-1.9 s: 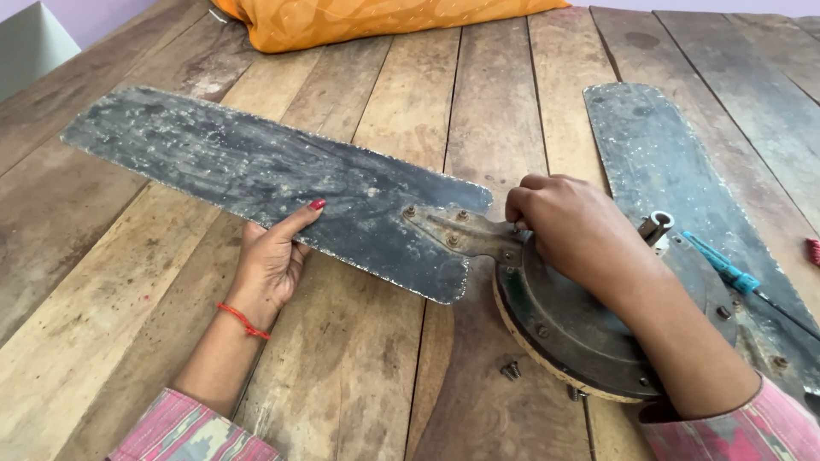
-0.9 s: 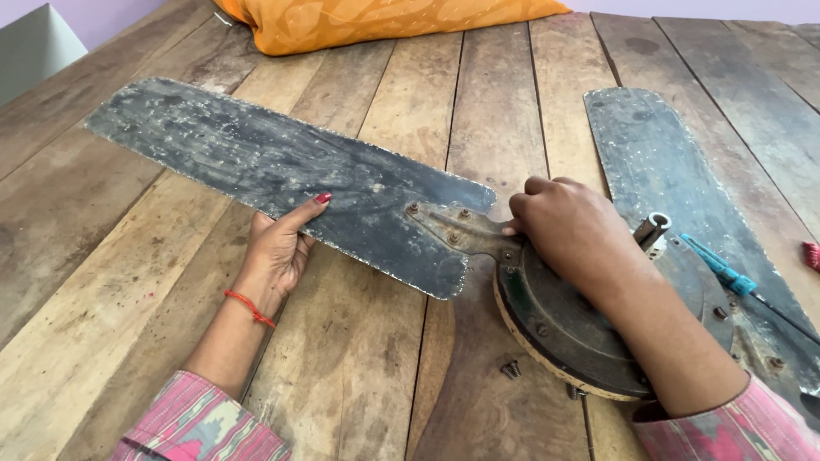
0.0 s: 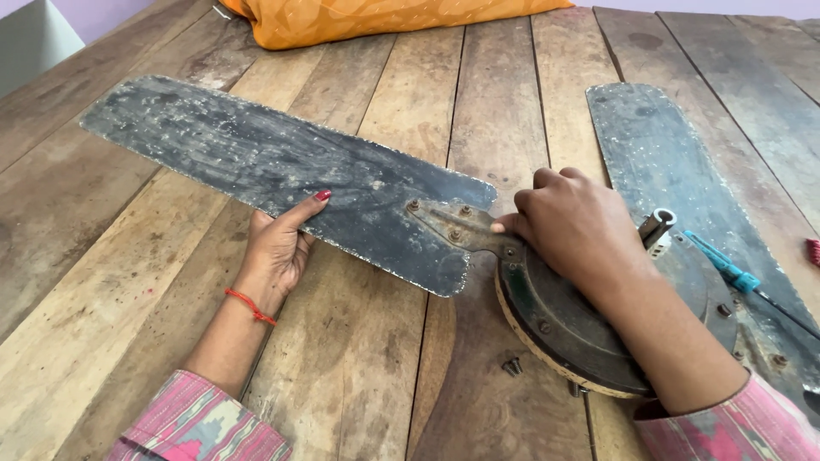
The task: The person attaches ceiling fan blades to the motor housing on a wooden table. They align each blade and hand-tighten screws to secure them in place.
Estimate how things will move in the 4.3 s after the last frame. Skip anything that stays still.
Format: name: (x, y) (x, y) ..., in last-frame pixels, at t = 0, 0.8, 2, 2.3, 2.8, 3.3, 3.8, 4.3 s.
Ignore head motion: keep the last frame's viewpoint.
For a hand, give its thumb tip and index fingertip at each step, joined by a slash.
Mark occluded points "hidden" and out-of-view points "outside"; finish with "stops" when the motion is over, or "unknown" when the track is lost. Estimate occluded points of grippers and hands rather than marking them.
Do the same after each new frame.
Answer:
right hand: (495, 226)/(534, 219) (499, 221)/(516, 209) (536, 217)/(516, 217) (505, 224)/(536, 218) (519, 215)/(522, 208) (515, 209)/(509, 195) (529, 214)/(501, 190) (515, 211)/(502, 193)

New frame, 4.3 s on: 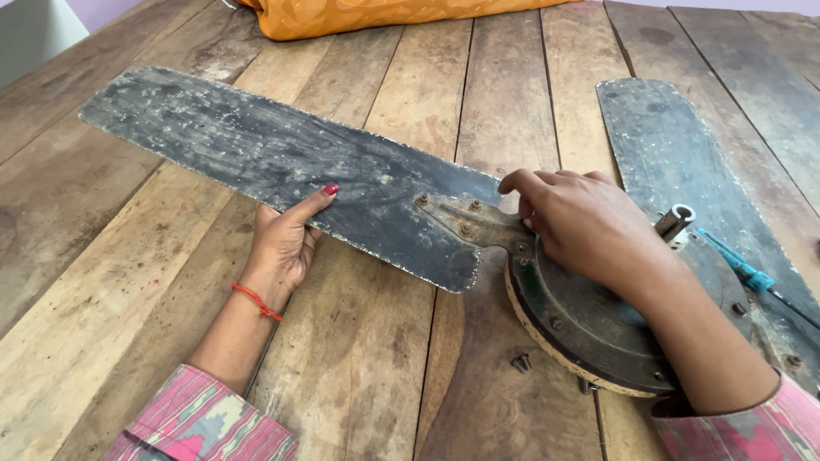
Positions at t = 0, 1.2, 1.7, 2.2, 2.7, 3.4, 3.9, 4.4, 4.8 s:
worn dark fan blade with metal bracket: (295, 170) (292, 170) (295, 170) (295, 171) (293, 171) (294, 171) (288, 170) (258, 177) (275, 173)
left hand: (331, 192)/(324, 179) (328, 192)/(322, 180) (330, 194)/(322, 178) (330, 193)/(324, 180) (329, 192)/(322, 179) (331, 192)/(326, 185) (330, 193)/(323, 181) (287, 207)/(268, 180) (304, 198)/(286, 170)
right hand: (524, 206)/(511, 187) (520, 210)/(526, 201) (552, 209)/(535, 210) (539, 210)/(525, 209) (543, 210)/(529, 208) (532, 213)/(530, 215) (541, 210)/(539, 206) (728, 245)/(743, 234) (660, 336)/(663, 326)

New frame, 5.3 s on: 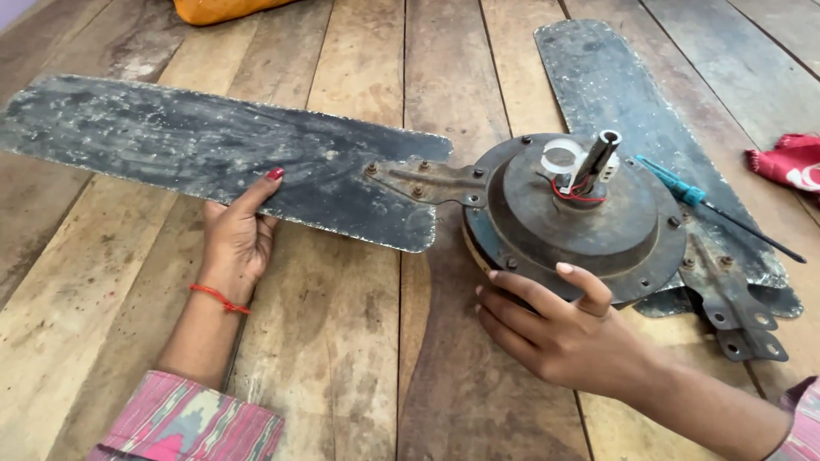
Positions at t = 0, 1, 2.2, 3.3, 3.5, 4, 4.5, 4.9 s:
small dark screw: (477, 273) (473, 204) (477, 210) hidden hidden (471, 205) stops
left hand: (276, 178)/(260, 161) (282, 181)/(273, 168) stops
right hand: (513, 328)/(486, 309) (496, 208)/(482, 202) (491, 201)/(488, 205) (476, 198)/(487, 194) (472, 197)/(489, 192) (473, 187)/(487, 178) (480, 191)/(479, 190) (489, 196)/(486, 190)

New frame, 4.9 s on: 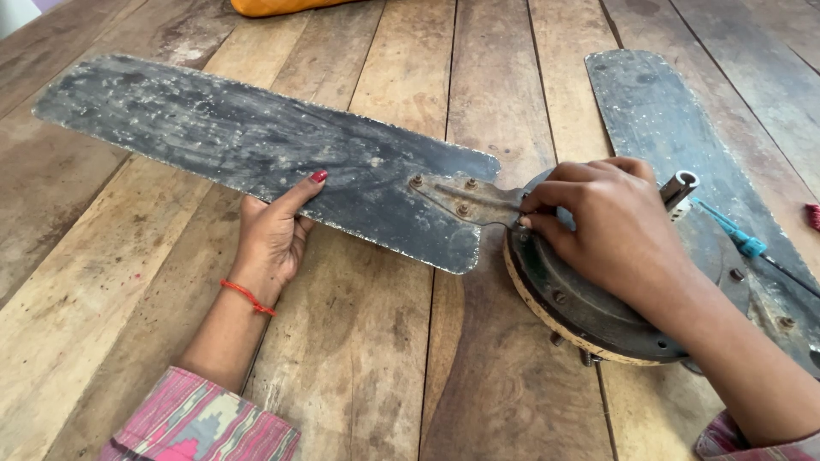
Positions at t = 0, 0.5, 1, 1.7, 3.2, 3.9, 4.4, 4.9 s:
right hand: (532, 214)/(529, 208) (528, 221)/(526, 215) (530, 222)/(527, 220) (524, 220)/(528, 213) (527, 211)/(515, 204) (524, 216)/(515, 211) (516, 208)/(514, 203) (533, 209)/(496, 194)

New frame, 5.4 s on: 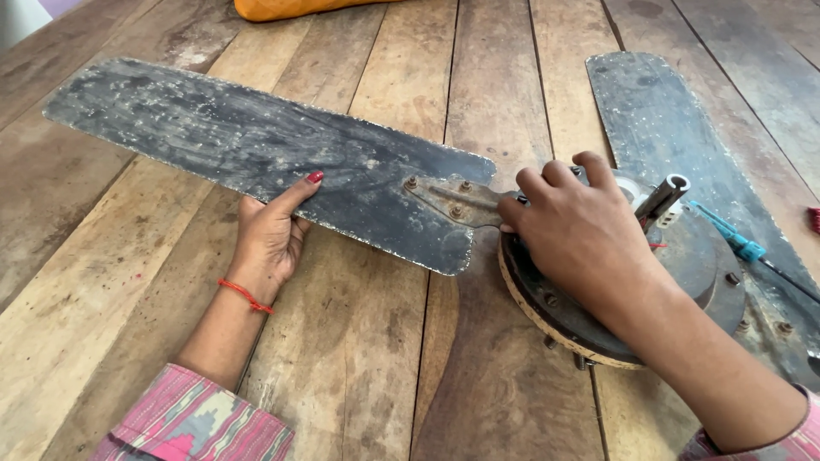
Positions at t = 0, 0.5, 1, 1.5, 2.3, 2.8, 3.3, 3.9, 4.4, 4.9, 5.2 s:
right hand: (526, 223)/(512, 209) (517, 221)/(511, 208) (498, 217)/(514, 205) (492, 222)/(524, 203) (498, 221)/(516, 210) (511, 223)/(507, 210) (523, 213)/(503, 201) (505, 209)/(506, 203) (520, 212)/(494, 208) (520, 214)/(512, 210) (501, 212)/(501, 205)

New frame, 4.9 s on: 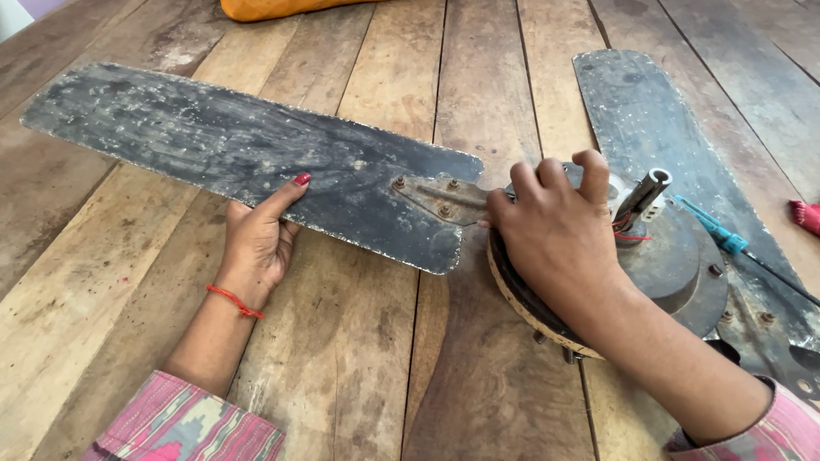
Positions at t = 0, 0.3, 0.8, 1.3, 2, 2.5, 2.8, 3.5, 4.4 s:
right hand: (515, 209)/(507, 205) (496, 207)/(496, 200) (516, 210)/(500, 199) (510, 208)/(497, 191) (490, 209)/(480, 174) (520, 201)/(474, 178) (506, 205)/(486, 184) (517, 209)/(486, 176) (523, 205)/(486, 165)

